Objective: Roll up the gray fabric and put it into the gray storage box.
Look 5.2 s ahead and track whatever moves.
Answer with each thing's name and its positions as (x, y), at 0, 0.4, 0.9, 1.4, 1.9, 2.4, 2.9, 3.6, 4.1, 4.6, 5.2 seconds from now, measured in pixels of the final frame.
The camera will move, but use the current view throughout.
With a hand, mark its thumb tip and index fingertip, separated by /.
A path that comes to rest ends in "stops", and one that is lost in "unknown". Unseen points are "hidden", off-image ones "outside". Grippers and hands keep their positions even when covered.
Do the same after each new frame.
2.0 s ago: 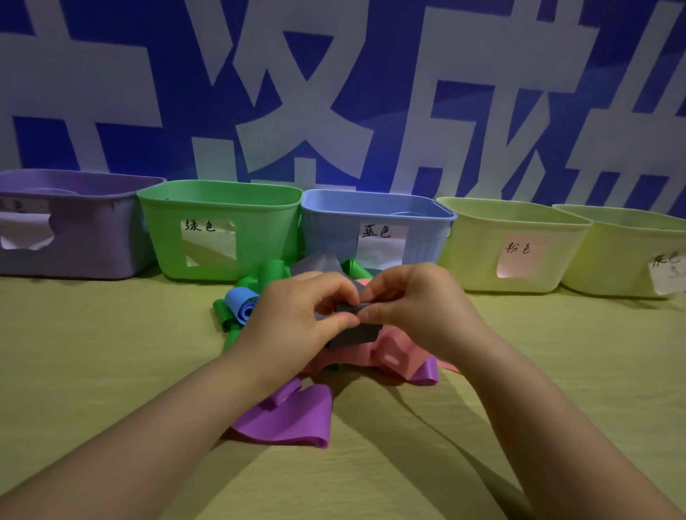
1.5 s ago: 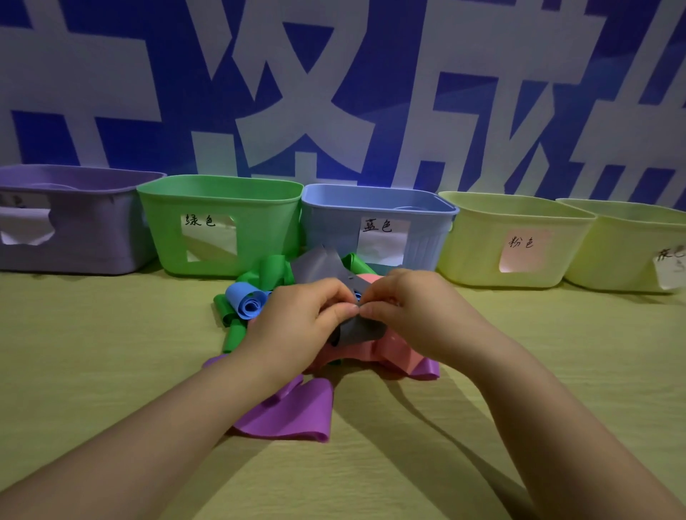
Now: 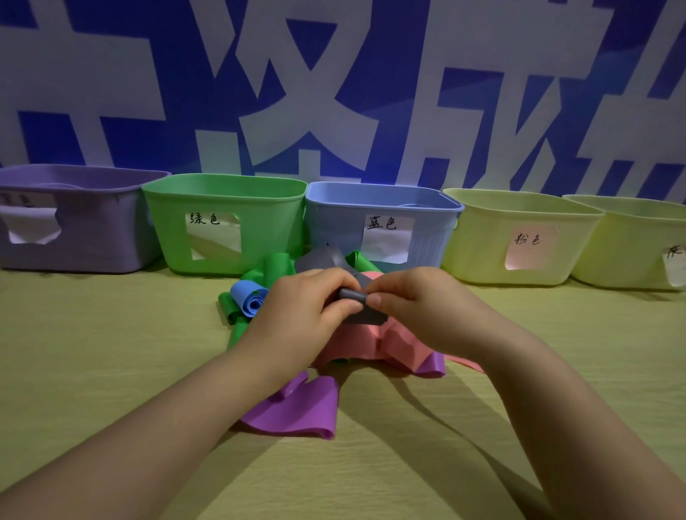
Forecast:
gray fabric band: (357, 300) (356, 295) (350, 285) (344, 288) (350, 295) (359, 301) (365, 313) (365, 310) (365, 307) (362, 313) (360, 300)
left hand: (359, 300)/(360, 294) (363, 291)/(361, 287) (361, 278)/(351, 244) (373, 301)/(347, 260) (379, 308)/(361, 274) (385, 316)/(371, 271) (384, 327)/(375, 269) (387, 321)/(370, 286) (385, 320)/(378, 279) (384, 322)/(376, 283) (386, 323)/(371, 273)
right hand: (361, 293)/(349, 302) (358, 297)/(353, 293) (360, 278)/(344, 290) (347, 277)/(330, 276) (351, 280)/(346, 282) (359, 281)/(344, 285) (343, 298)/(340, 295) (363, 280)/(348, 287) (366, 282)/(347, 273) (356, 300)/(350, 281) (361, 293)/(350, 273)

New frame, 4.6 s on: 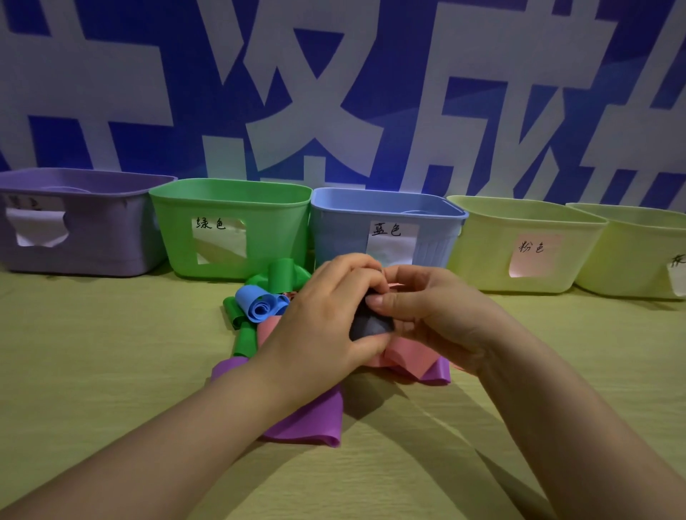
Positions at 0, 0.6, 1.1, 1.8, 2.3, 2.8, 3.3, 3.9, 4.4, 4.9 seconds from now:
gray fabric band: (369, 319) (366, 307) (367, 315) (367, 310) (367, 310) (371, 299) (368, 295) (370, 299) (374, 297) (380, 301)
left hand: (391, 329)/(383, 290) (393, 330)/(378, 280) (391, 335)/(382, 284) (399, 338)/(378, 281) (389, 329)/(391, 263) (395, 331)/(395, 255) (390, 328)/(369, 285) (393, 330)/(366, 287) (396, 328)/(380, 275) (400, 334)/(378, 287)
right hand: (362, 307)/(357, 288) (368, 300)/(357, 280) (360, 301)/(357, 279) (354, 308)/(355, 279) (371, 301)/(363, 277) (368, 294)/(363, 268) (362, 303)/(356, 279) (374, 301)/(361, 272) (381, 303)/(369, 264) (391, 315)/(374, 266)

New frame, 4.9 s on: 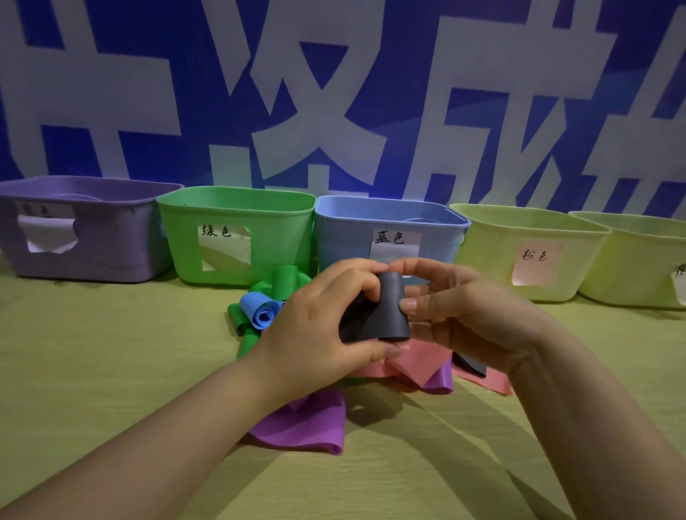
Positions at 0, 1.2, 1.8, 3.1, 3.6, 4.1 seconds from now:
gray fabric band: (383, 310) (365, 308) (354, 303) (486, 199) outside outside
left hand: (402, 342)/(380, 296) (395, 323)/(403, 273) (366, 314)/(390, 269) (514, 209)/(503, 194) outside outside
right hand: (393, 324)/(377, 275) (349, 309)/(345, 290) (355, 291)/(331, 281) (508, 194)/(486, 198) outside outside

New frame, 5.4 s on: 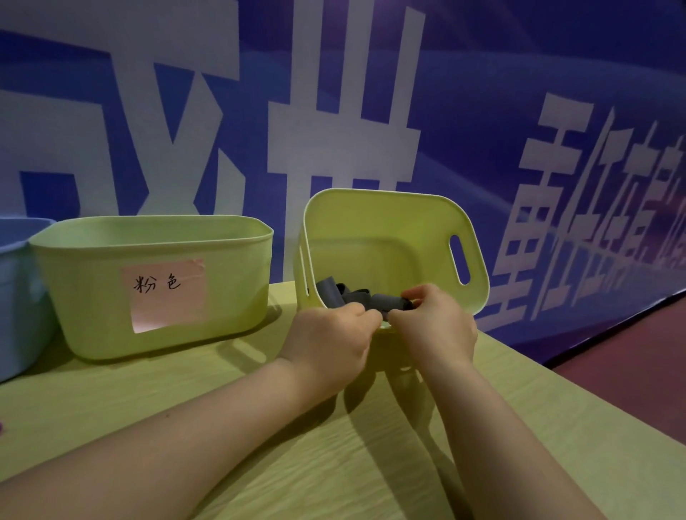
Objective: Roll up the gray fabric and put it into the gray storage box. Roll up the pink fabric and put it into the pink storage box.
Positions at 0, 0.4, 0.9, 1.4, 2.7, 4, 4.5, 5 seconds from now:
pale green box with white "gray" (灰色) label: (388, 268) (369, 266) (339, 270) (349, 262) stops
left hand: (362, 330)/(364, 338) (353, 258)/(354, 263) (337, 237)/(334, 234) (347, 246)/(340, 262) unknown
right hand: (393, 306)/(399, 290) (435, 269)/(441, 248) (430, 271)/(427, 252) (397, 265)/(382, 260) unknown

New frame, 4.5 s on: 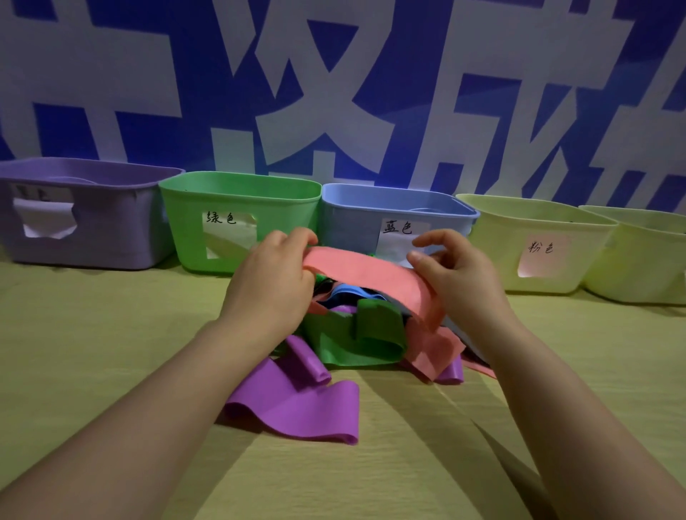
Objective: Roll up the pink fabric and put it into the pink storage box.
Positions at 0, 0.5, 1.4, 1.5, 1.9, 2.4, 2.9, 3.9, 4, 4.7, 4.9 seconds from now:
pink fabric band: (370, 274) (373, 310) (381, 313) (380, 310) (375, 309) (375, 309) (370, 307) (372, 327) stops
left hand: (299, 261)/(311, 231) (317, 290)/(314, 241) (383, 295)/(382, 274) (391, 290)/(388, 272) (377, 289)/(381, 276) (373, 287)/(375, 277) (372, 277)/(363, 280) (359, 310)/(362, 304) (364, 312)/(364, 306) (373, 288)/(361, 295) (378, 283)/(365, 283)
right hand: (405, 247)/(408, 245) (389, 272)/(387, 270) (378, 266)/(378, 282) (380, 267)/(381, 282) (379, 276)/(371, 291) (375, 277)/(369, 291) (368, 283)/(370, 287) (361, 304)/(365, 300) (361, 301)/(366, 297) (366, 292)/(358, 288) (364, 301)/(364, 294)

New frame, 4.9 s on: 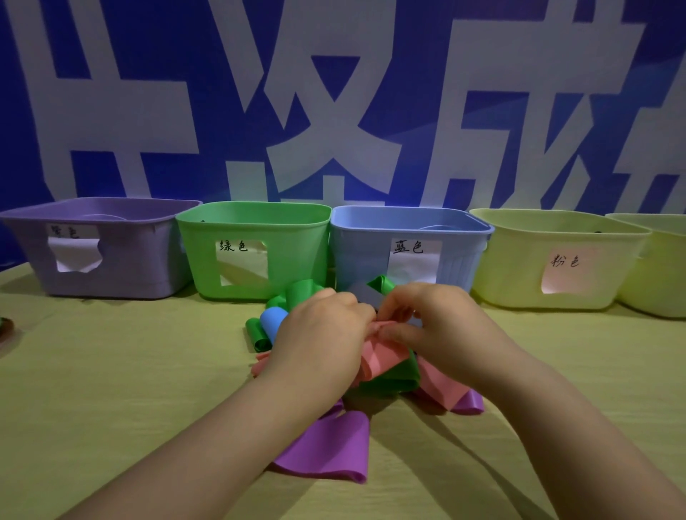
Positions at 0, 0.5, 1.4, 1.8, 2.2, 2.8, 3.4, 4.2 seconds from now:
pink fabric band: (382, 352) (385, 353) (374, 338) (369, 327) (365, 312) (364, 297) (365, 319) (370, 304)
left hand: (384, 306)/(372, 306) (397, 329)/(385, 312) (374, 306)/(377, 313) (380, 309)/(370, 304) (372, 280)/(376, 285) (384, 282)/(375, 283) (371, 275)/(376, 285) (390, 302)/(378, 296)
right hand: (370, 326)/(370, 319) (382, 317)/(370, 314) (372, 313)/(372, 313) (374, 301)/(375, 308) (385, 265)/(386, 299) (377, 270)/(369, 287) (378, 268)/(373, 298) (391, 276)/(387, 297)

